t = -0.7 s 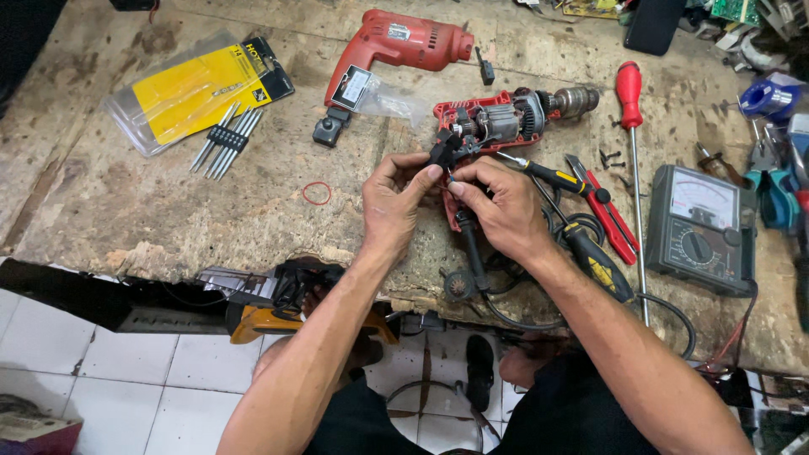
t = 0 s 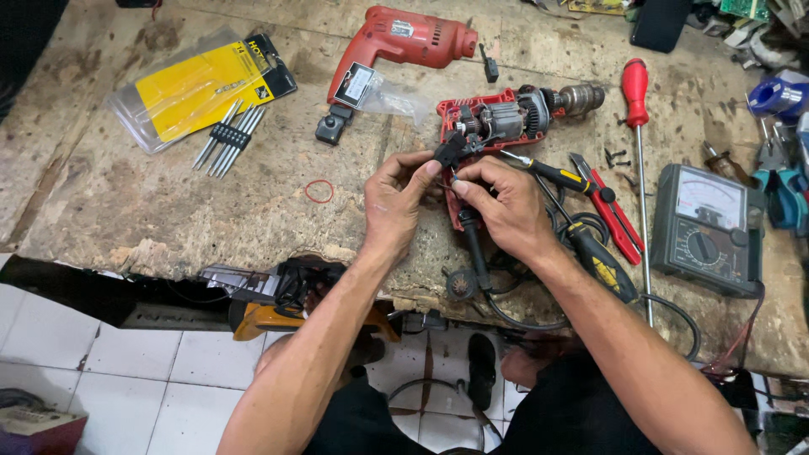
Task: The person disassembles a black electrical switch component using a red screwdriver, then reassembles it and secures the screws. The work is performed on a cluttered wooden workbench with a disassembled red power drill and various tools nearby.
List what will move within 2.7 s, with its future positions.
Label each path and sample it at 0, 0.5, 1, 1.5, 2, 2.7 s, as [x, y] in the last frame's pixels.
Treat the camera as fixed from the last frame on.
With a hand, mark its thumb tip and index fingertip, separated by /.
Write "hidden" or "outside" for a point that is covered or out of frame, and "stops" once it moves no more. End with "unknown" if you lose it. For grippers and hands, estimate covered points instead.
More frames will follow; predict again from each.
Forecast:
left hand: [437, 161]/[431, 152] [443, 166]/[432, 152] [448, 170]/[436, 154] [445, 169]/[433, 154] [446, 170]/[434, 156] [447, 176]/[436, 140]

